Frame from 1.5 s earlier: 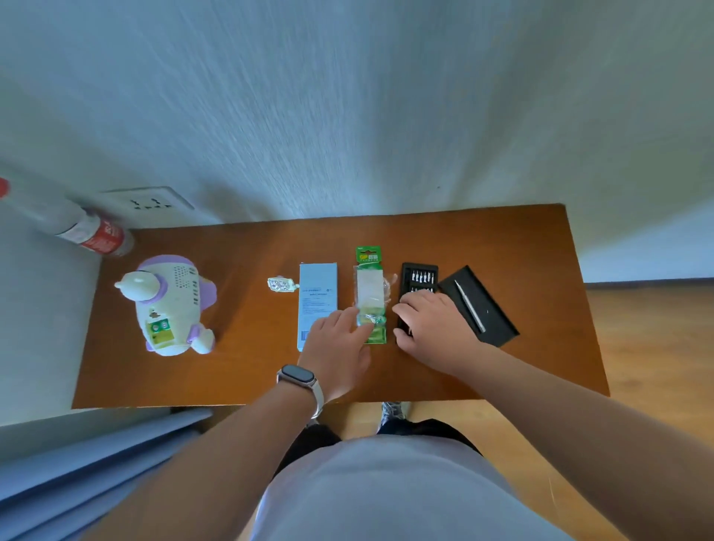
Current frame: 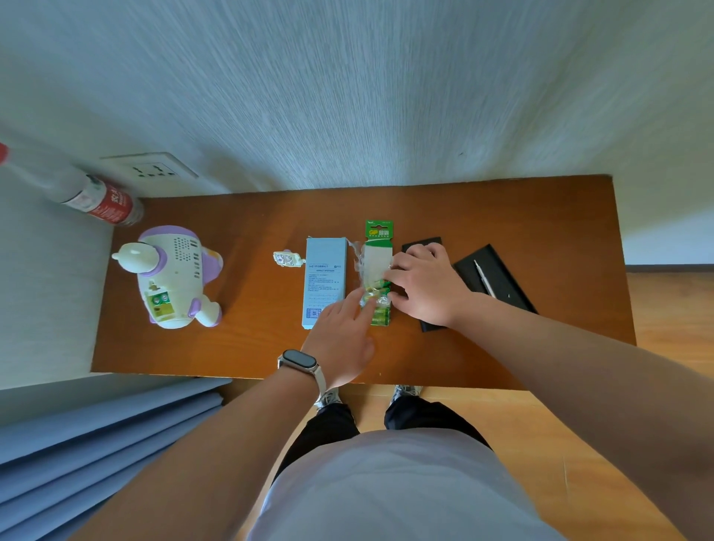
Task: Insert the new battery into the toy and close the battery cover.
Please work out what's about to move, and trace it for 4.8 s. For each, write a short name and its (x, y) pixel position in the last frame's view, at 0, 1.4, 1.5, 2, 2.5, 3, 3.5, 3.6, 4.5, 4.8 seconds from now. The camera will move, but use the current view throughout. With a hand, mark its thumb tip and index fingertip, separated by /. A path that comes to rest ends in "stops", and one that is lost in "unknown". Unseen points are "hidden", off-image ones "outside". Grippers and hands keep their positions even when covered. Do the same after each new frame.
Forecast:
green and gold battery: hidden (403, 284) (407, 281) (346, 283) (191, 314) (121, 327) (115, 322) (118, 320) (130, 310) (140, 311)
green and gold battery: hidden (417, 282) (422, 280) (372, 285) (239, 296) (165, 313) (146, 314) (142, 313) (154, 302) (155, 303)
left hand: (370, 336)/(372, 299) (370, 318)/(369, 287) (376, 309)/(372, 279) (342, 287)/(347, 277) (190, 315)/(193, 305) (126, 332)/(121, 324) (120, 328)/(109, 321) (122, 327)/(112, 318) (133, 321)/(135, 302) (149, 316)/(144, 304)
right hand: (390, 292)/(391, 278) (411, 285)/(418, 289) (414, 283)/(418, 285) (353, 292)/(356, 288) (228, 304)/(231, 302) (154, 325)/(162, 314) (146, 323)/(137, 317) (143, 322)/(129, 317) (147, 314)/(142, 304) (153, 314)/(143, 306)

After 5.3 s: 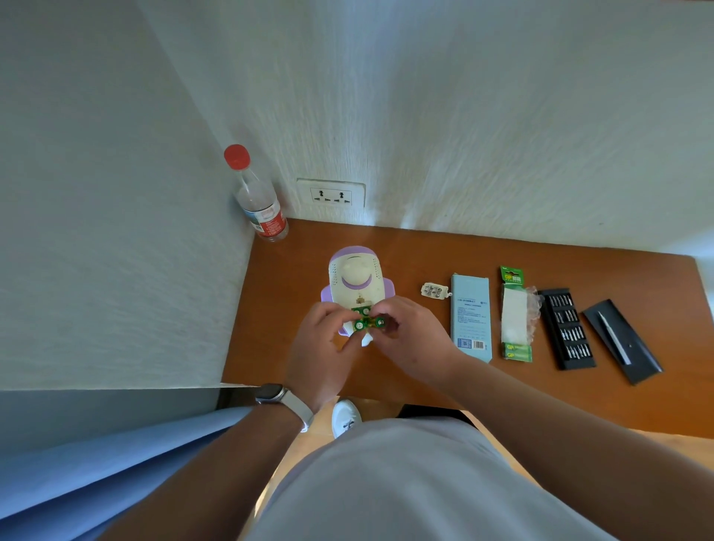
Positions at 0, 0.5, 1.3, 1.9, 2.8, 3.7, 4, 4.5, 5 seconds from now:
white and purple battery cover: (435, 291) (435, 291) (432, 289) (425, 298) (406, 303) (404, 307) (407, 305) (398, 305) (399, 304)
left hand: (364, 331)/(359, 316) (359, 332)/(353, 313) (368, 310)/(338, 276) (367, 311)/(337, 277) (372, 309)/(341, 275) (361, 308)/(337, 280) (356, 310)/(337, 283) (354, 315)/(335, 289) (355, 314)/(335, 291)
right hand: (371, 329)/(369, 321) (372, 331)/(372, 319) (439, 302)/(440, 284) (427, 297)/(426, 297) (405, 307)/(404, 308) (399, 314)/(404, 312) (402, 305)/(410, 302) (395, 305)/(388, 301) (385, 318)/(390, 307)

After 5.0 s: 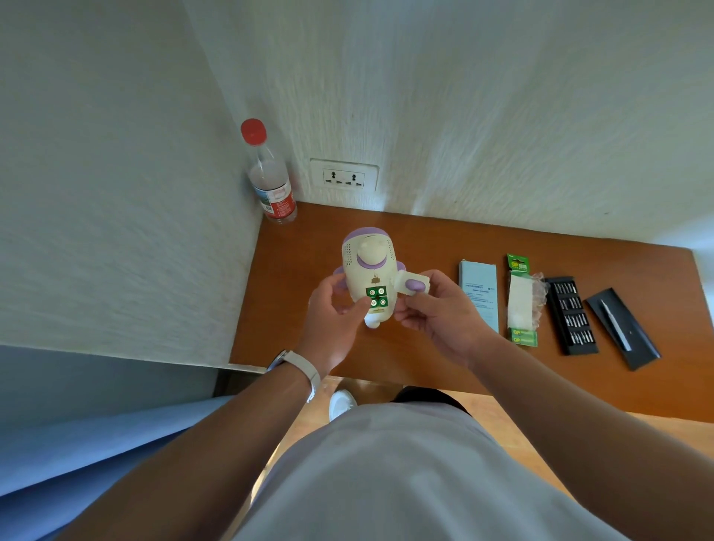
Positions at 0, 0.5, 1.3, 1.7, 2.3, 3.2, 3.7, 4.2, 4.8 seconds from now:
white and purple battery cover: (413, 284) (403, 283) (385, 286) (378, 295) (377, 296) stops
left hand: (369, 294)/(349, 271) (367, 289)/(349, 268) (373, 270)/(377, 249) (369, 279)/(372, 271) (370, 283)/(370, 275) (368, 284)/(364, 281) (370, 281)/(349, 260) stops
right hand: (400, 297)/(405, 287) (392, 295)/(393, 285) (387, 282)/(380, 286) (381, 289)/(380, 285) (380, 286)/(382, 289) (378, 285)/(386, 286) (377, 281)/(386, 257) (375, 282)/(390, 256) (379, 283)/(391, 261)

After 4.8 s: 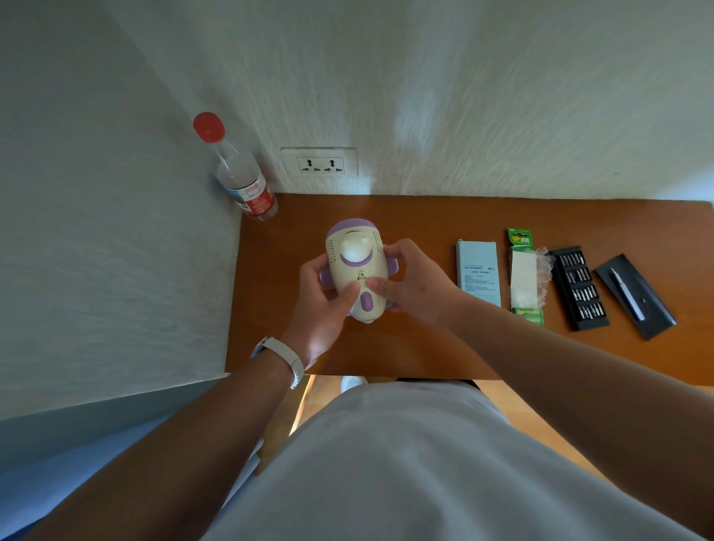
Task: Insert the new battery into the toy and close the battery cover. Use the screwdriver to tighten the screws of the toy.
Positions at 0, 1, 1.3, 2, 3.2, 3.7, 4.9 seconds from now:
left hand: (357, 284)/(335, 257) (357, 290)/(337, 259) (358, 292)/(336, 258) (358, 286)/(338, 258) (356, 287)/(335, 256) (357, 286)/(334, 257) (344, 296)/(336, 266)
right hand: (367, 279)/(380, 253) (377, 285)/(382, 254) (377, 286)/(383, 253) (376, 285)/(383, 254) (369, 284)/(382, 254) (373, 283)/(383, 253) (382, 291)/(383, 265)

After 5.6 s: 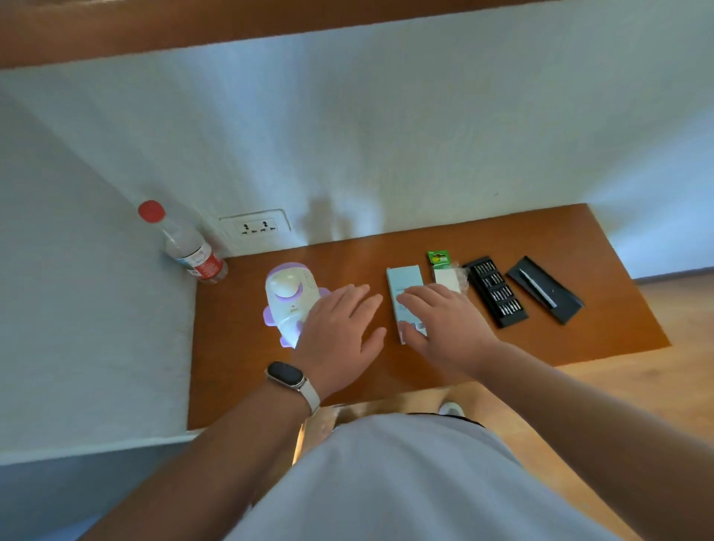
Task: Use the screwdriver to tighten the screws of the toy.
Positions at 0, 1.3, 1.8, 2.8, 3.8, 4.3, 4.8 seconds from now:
silver screwdriver: (538, 289) (554, 290) (575, 293) (595, 316) (626, 290) (634, 244) (560, 224)
left hand: (380, 325)/(374, 295) (544, 288)/(540, 277) (549, 284)/(546, 278) (563, 283)/(558, 288) (588, 269)/(598, 263) (570, 241)/(582, 232) (496, 227)/(507, 216)
right hand: (400, 323)/(400, 300) (556, 301)/(569, 305) (580, 302)/(586, 306) (601, 325)/(594, 322) (626, 300)/(624, 302) (651, 252)/(647, 243) (575, 230)/(572, 220)

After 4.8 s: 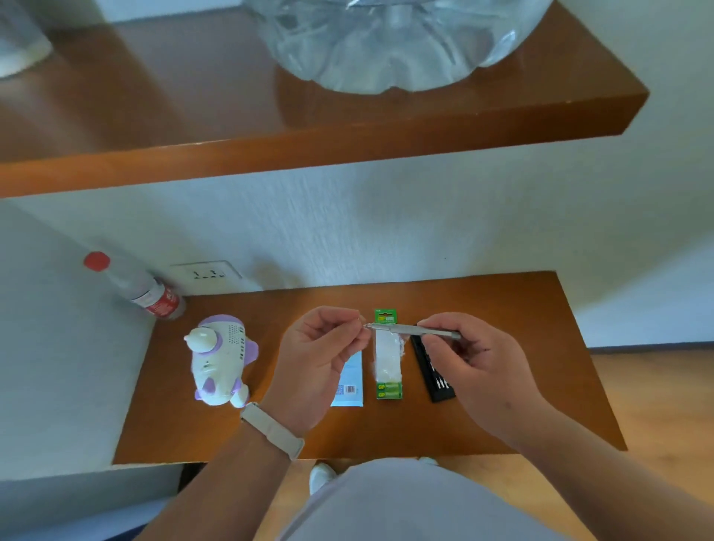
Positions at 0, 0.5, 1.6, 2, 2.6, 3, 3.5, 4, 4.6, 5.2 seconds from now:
white and purple toy: (219, 359) (219, 359) (219, 359) (219, 359) (219, 359) (227, 360) (230, 359) (213, 353) (190, 339) (182, 340)
white and purple battery cover: (209, 383) (209, 383) (209, 383) (209, 383) (209, 383) (226, 382) (233, 384) (218, 380) (203, 380) (210, 391)
silver screwdriver: (412, 330) (347, 330) (306, 340) (290, 349) (245, 344) (229, 344) (230, 352) (231, 361) (228, 356) (243, 373)
left hand: (354, 323)/(360, 315) (297, 324)/(298, 315) (262, 336)/(257, 312) (253, 342)/(243, 312) (178, 359)/(171, 356) (204, 357)/(193, 346) (204, 361)/(215, 348) (188, 357)/(195, 344) (164, 353)/(156, 328) (175, 361)/(130, 324)
right hand: (426, 338)/(416, 330) (360, 336)/(348, 330) (310, 347)/(301, 350) (287, 354)/(280, 361) (255, 347)/(246, 362) (237, 348)/(229, 362) (238, 357)/(226, 369) (241, 365)/(226, 376) (232, 360)/(219, 365) (238, 384)/(241, 369)

